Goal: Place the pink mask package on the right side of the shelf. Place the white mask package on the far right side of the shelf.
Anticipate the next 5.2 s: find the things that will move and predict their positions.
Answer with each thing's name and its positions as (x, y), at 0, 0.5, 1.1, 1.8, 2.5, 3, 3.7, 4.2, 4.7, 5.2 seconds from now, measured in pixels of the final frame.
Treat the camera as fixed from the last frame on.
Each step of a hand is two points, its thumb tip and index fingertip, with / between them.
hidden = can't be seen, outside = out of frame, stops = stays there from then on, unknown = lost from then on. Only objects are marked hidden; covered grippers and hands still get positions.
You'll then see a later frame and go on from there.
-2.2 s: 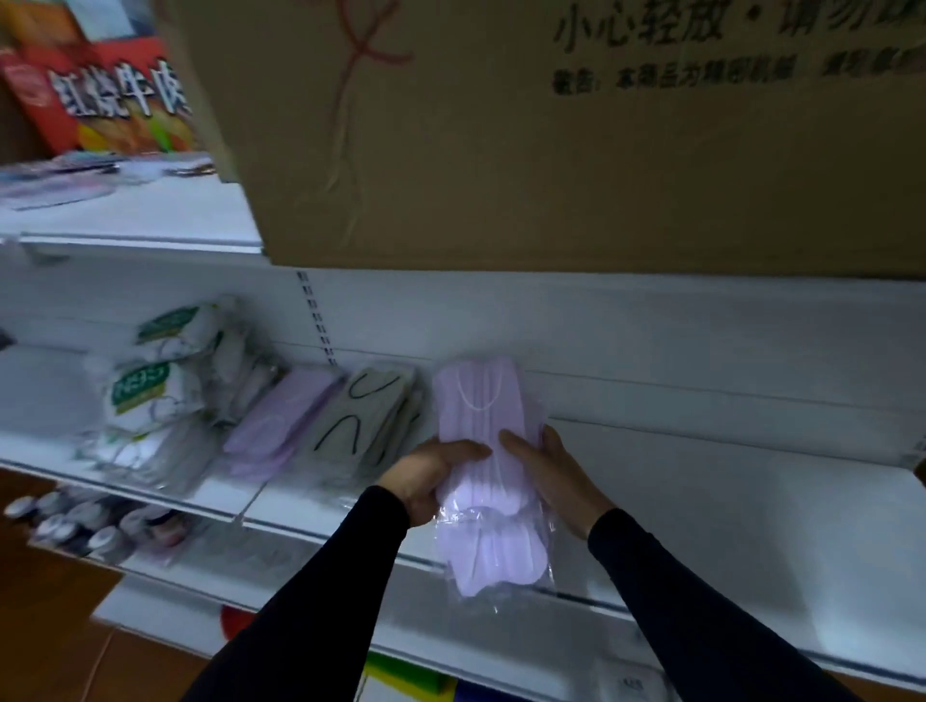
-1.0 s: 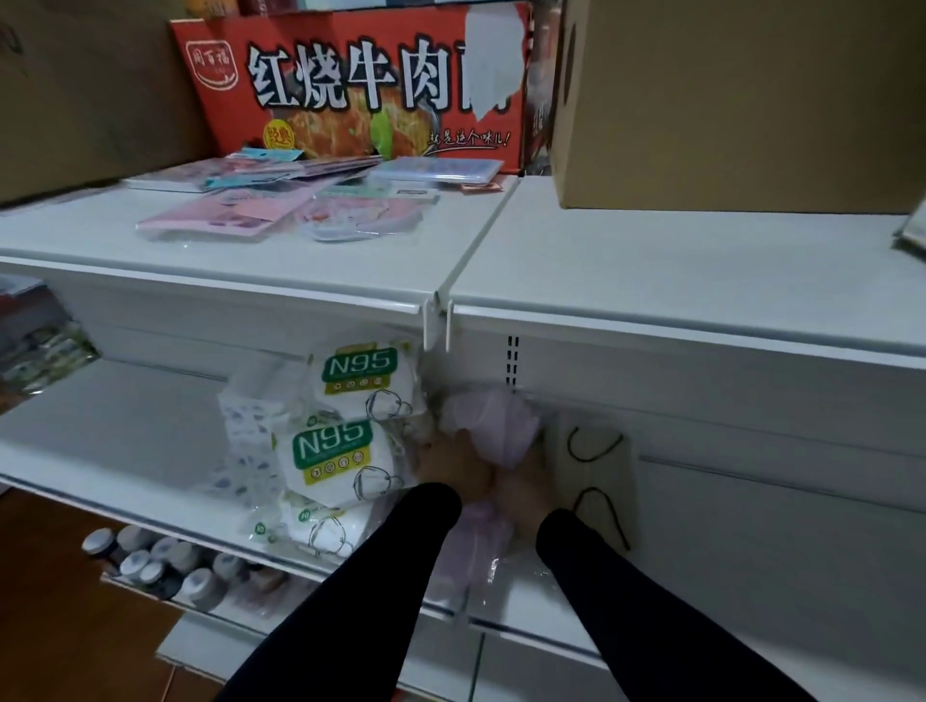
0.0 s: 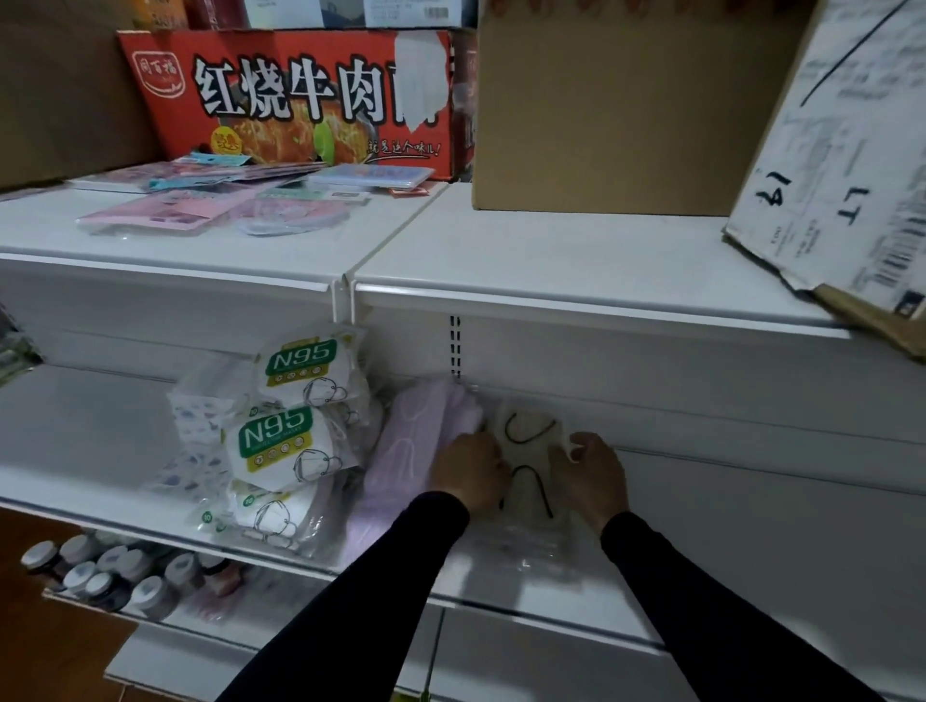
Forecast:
white mask package with black loops: (530, 475) (542, 475) (602, 454) (818, 579) (783, 550) (769, 555) outside outside outside outside
left hand: (501, 461)/(491, 467) (530, 475)/(500, 456) (592, 468)/(574, 447) (807, 587)/(770, 541) (738, 551)/(726, 521) (716, 561)/(707, 525) outside outside outside/(906, 464) (908, 490)/(873, 449)
right hand: (551, 449)/(568, 442) (551, 494)/(562, 512) (638, 476)/(623, 476) (885, 524)/(876, 529) (843, 570)/(849, 530) (849, 571)/(867, 541) outside outside outside outside

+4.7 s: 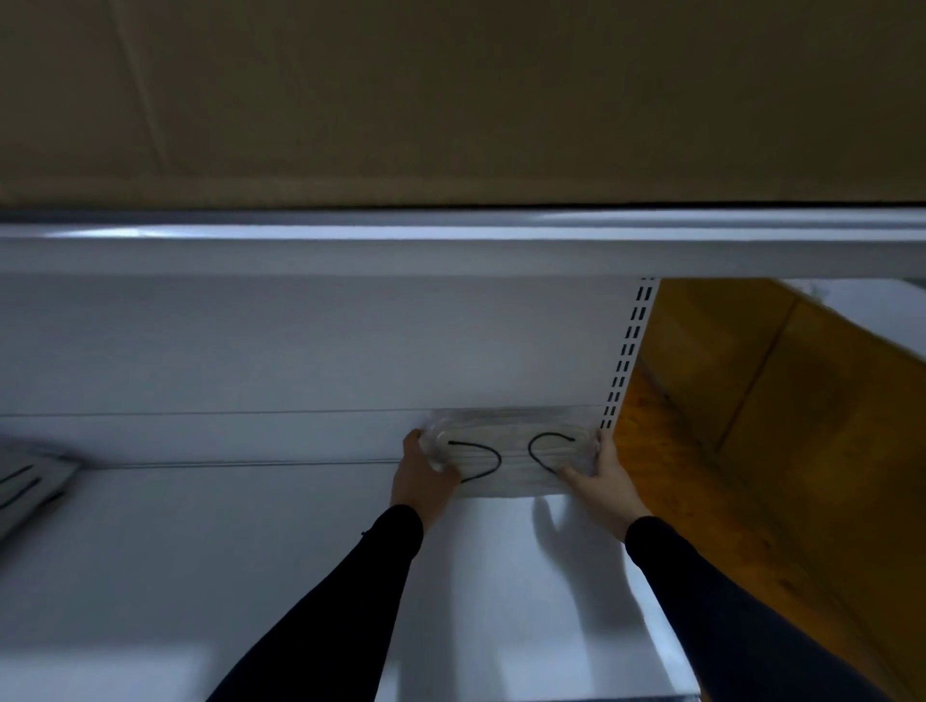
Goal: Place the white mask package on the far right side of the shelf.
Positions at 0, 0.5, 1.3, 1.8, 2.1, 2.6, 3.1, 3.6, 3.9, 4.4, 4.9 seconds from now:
white mask package with black loops: (29, 489) (29, 489) (9, 534) (45, 524) (52, 541) (240, 548) (208, 571) (193, 573) (218, 561) (240, 562) (472, 527)
left hand: (458, 471)/(425, 432) (348, 461)/(336, 423) outside outside outside (46, 584)/(107, 524) (21, 613)/(76, 563) outside/(2, 578) (45, 615)/(53, 564) (71, 597)/(88, 539) (377, 544)/(370, 519)
right hand: (550, 469)/(585, 421) (487, 433)/(505, 403) outside outside outside (228, 457)/(243, 466) (152, 568)/(215, 498) (200, 570)/(220, 536) (215, 567)/(250, 512) (230, 579)/(266, 541) (511, 544)/(527, 509)

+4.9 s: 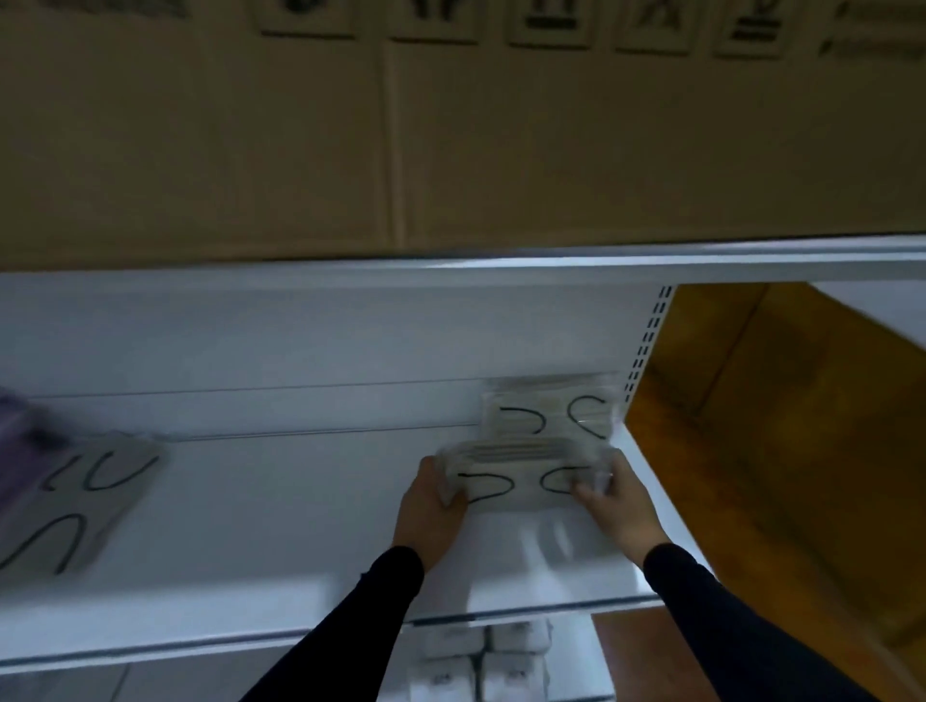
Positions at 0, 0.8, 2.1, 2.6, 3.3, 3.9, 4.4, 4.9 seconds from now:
white mask package with black loops: (524, 476) (555, 430) (557, 417) stops
white mask package with black loops: (72, 507) (72, 507) (72, 507) (109, 509) (215, 485) (233, 533) (257, 515) (445, 499)
left hand: (463, 489)/(453, 470) (511, 454)/(477, 416) (167, 478)/(152, 465) (27, 542)/outside (93, 526)/(104, 486) (132, 540)/(154, 502) (136, 549)/(143, 514) (355, 496)/(354, 470)
right hand: (571, 484)/(582, 456) (601, 459)/(599, 417) (308, 457)/(315, 431) (68, 544)/(116, 505) (225, 493)/(292, 432) (243, 472)/(269, 482) (280, 509)/(294, 472) (494, 509)/(505, 500)

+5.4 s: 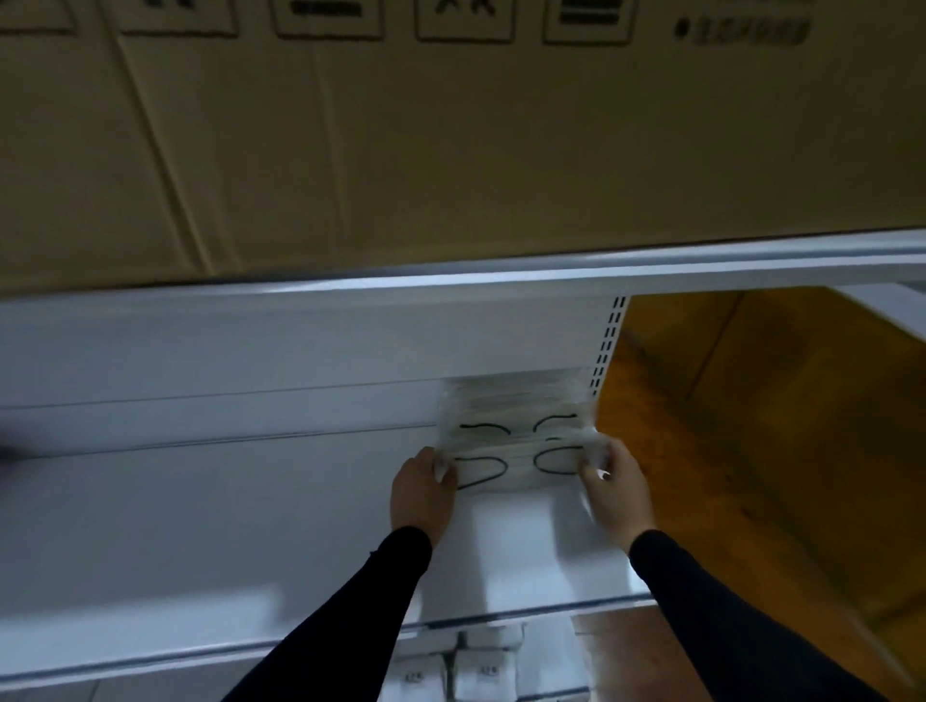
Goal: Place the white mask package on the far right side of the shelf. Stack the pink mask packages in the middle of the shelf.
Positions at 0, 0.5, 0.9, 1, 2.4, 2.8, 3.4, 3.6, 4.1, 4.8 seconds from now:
pink mask package bundle: outside outside outside outside outside outside outside outside outside (174, 531)
white mask package with black loops: (518, 463) (521, 445) (523, 449) (524, 449) hidden hidden hidden hidden hidden (527, 444)
left hand: (450, 470)/(443, 475) (461, 451)/(434, 438) (462, 451)/(435, 438) (459, 453)/(430, 437) outside outside outside outside outside (57, 558)/(101, 519)
right hand: (581, 464)/(581, 449) (577, 439)/(591, 426) (584, 439)/(600, 424) (587, 439)/(604, 424) outside outside outside outside outside (261, 459)/(245, 452)

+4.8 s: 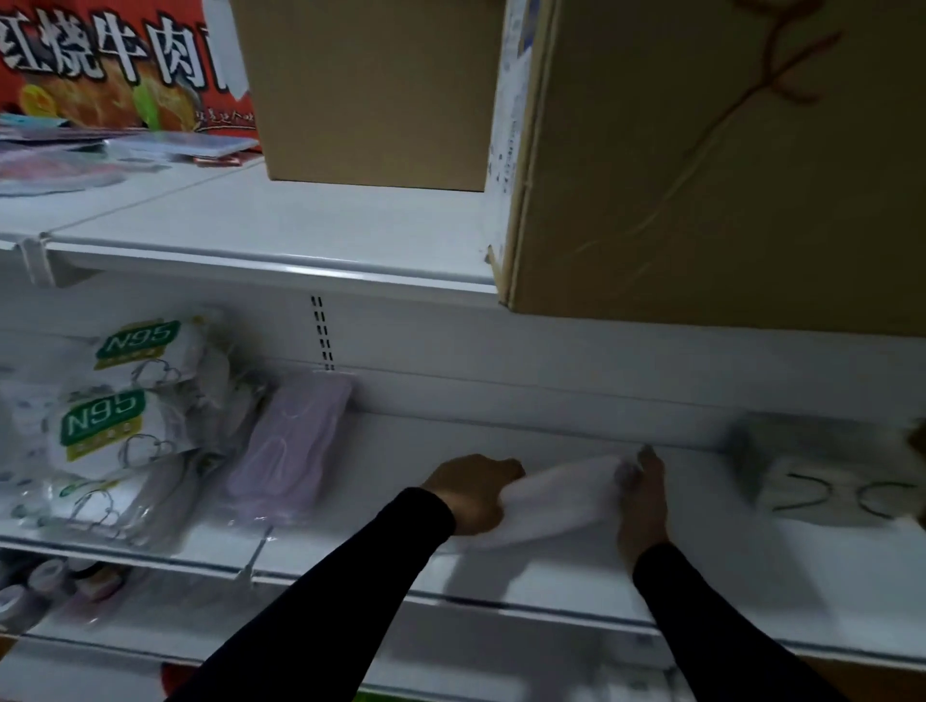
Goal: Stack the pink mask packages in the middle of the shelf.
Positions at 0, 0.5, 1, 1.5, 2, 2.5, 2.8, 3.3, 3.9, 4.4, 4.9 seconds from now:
pink mask package bundle: (543, 502) (514, 508) (499, 507) (511, 510) (514, 503) (514, 519) (533, 487) (620, 481) (654, 484) (633, 449) (635, 438)
left hand: (499, 507)/(514, 481) (483, 507)/(495, 479) (426, 532)/(420, 482) (478, 537)/(411, 446) (467, 520)/(445, 487) (469, 534)/(451, 495) (488, 525)/(479, 511) (590, 493)/(568, 424) (618, 480)/(602, 462) (608, 472)/(561, 421) (604, 456)/(573, 422)
right hand: (631, 457)/(619, 448) (558, 500)/(576, 464) (553, 516)/(565, 490) (551, 525)/(562, 496) (545, 508)/(576, 478) (572, 483)/(580, 492) (583, 454)/(589, 495) (646, 492)/(640, 468) (702, 493)/(695, 460) (681, 475)/(701, 463) (684, 457)/(697, 440)

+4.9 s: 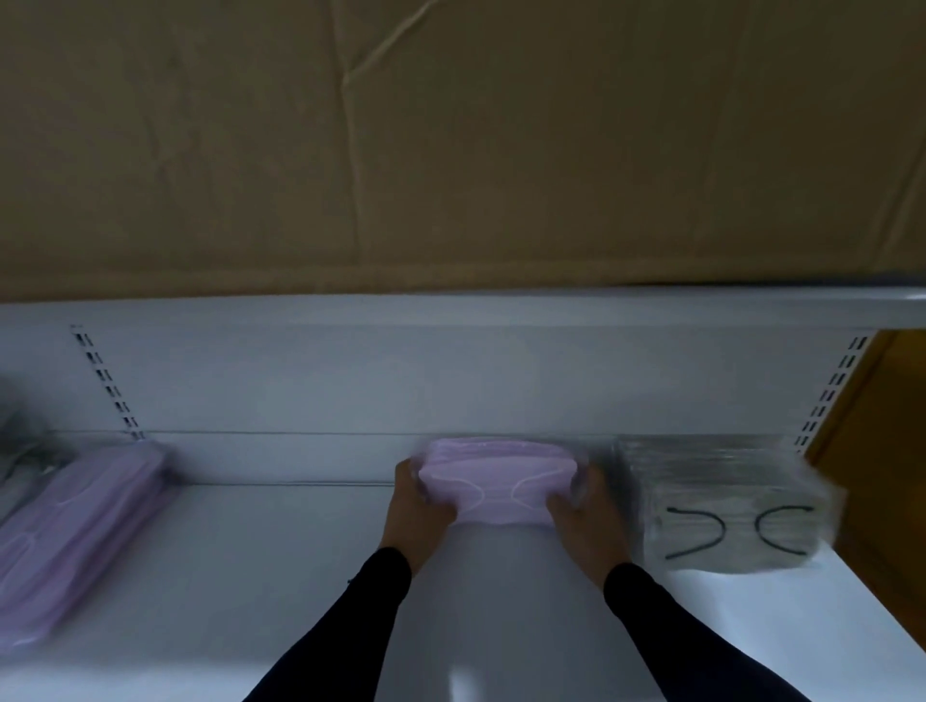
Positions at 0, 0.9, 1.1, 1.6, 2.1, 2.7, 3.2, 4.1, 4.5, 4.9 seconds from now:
pink mask package bundle: (69, 536) (69, 536) (69, 536) (69, 536) (69, 535) (72, 536) (79, 546) (341, 587) (405, 629) (431, 619)
left hand: (458, 509)/(427, 471) (441, 507)/(395, 452) (385, 490)/(352, 444) (8, 545)/(11, 534) (22, 532)/(22, 514) (36, 536)/(42, 529) (48, 553)/(40, 520) (288, 607)/(341, 537) (370, 656)/(399, 576) (391, 631)/(429, 552)
right hand: (552, 498)/(565, 477) (550, 491)/(593, 453) (500, 476)/(523, 436) (151, 535)/(180, 521) (75, 549)/(93, 573) (74, 568)/(75, 582) (91, 584)/(82, 596) (443, 488)/(463, 488) (434, 603)/(476, 559) (462, 547)/(494, 504)

